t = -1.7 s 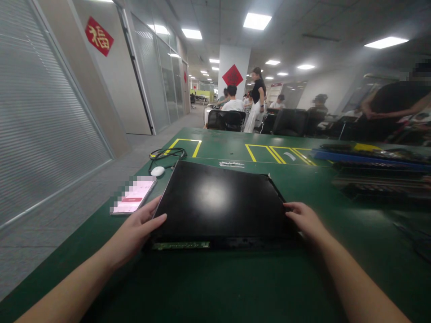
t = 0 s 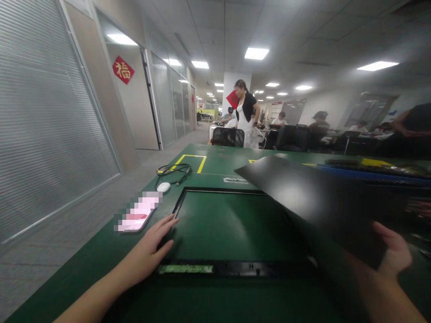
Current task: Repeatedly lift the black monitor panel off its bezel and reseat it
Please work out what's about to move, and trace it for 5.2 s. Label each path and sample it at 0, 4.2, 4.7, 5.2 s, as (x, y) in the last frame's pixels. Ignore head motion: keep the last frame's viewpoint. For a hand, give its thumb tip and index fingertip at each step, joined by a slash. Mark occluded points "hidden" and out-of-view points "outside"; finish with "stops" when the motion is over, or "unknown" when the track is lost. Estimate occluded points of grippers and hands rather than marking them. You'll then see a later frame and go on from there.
black monitor panel: hidden (287, 208) (254, 221) (231, 218)
left hand: (169, 239)/(178, 220) (163, 222)/(174, 214) (161, 229)/(174, 216) (152, 222)/(161, 201)

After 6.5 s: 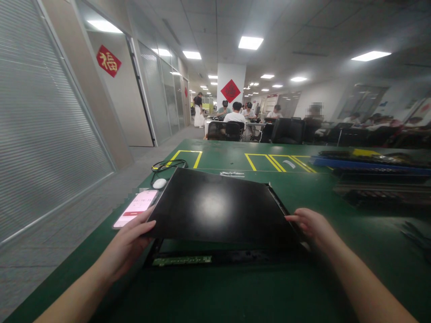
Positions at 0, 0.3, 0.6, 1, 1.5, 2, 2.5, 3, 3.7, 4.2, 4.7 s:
left hand: (159, 218)/(165, 202) (165, 220)/(171, 204) (168, 223)/(174, 207) (170, 225)/(176, 208) (173, 229)/(178, 209) (173, 228)/(173, 207) stops
right hand: (293, 212)/(297, 215) (296, 213)/(300, 217) (295, 213)/(298, 217) (295, 215)/(293, 218) (291, 216)/(291, 220) (291, 218)/(290, 221) (290, 218)/(290, 222) (290, 218)/(290, 222) (290, 217)/(288, 216) stops

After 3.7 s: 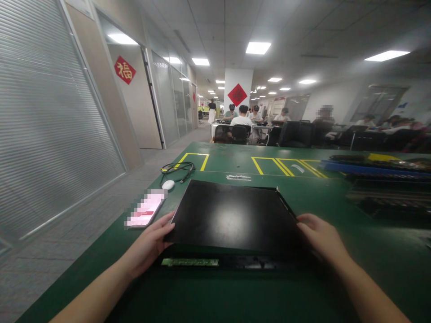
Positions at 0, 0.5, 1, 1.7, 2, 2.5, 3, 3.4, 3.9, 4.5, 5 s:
left hand: (179, 224)/(180, 209) (181, 225)/(181, 210) (180, 226)/(180, 211) (181, 226)/(180, 211) (181, 226)/(180, 211) (177, 224)/(179, 210) (178, 229)/(180, 216) (179, 232)/(181, 221) (178, 235)/(180, 223) (177, 234)/(180, 219) (173, 249)/(183, 227)

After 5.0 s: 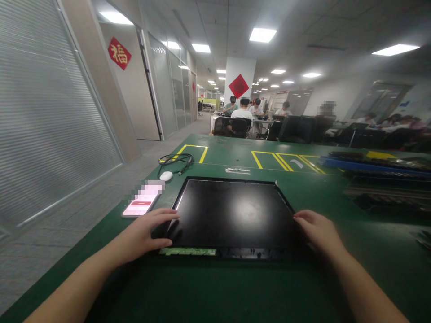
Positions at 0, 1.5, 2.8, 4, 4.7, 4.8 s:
left hand: (170, 238)/(180, 218) (171, 233)/(178, 220) (167, 224)/(179, 214) (171, 224)/(179, 212) (171, 241)/(182, 226) (171, 241)/(182, 231)

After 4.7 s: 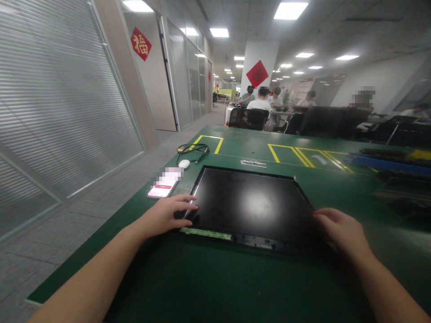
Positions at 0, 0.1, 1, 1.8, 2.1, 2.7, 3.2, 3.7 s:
black monitor panel: (251, 203) (250, 203) (250, 203) (248, 198) (247, 198) (246, 198) (247, 196) (248, 195)
left hand: (189, 223)/(199, 210) (189, 222)/(199, 215) (190, 207)/(191, 199) (189, 197)/(192, 187) (190, 197)/(191, 187) (195, 200)/(196, 188) (192, 196)/(196, 186) (193, 198)/(198, 181)

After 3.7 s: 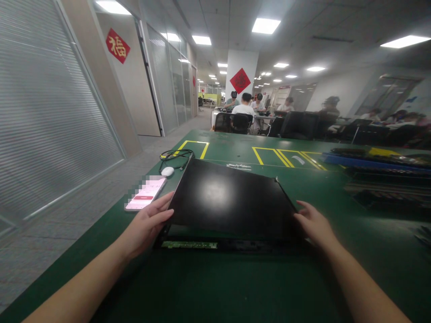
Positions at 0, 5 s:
black monitor panel: (233, 199) (329, 199)
left hand: (176, 208)/(181, 190) (182, 216)/(186, 207)
right hand: (296, 213)/(295, 203) (336, 216)/(345, 216)

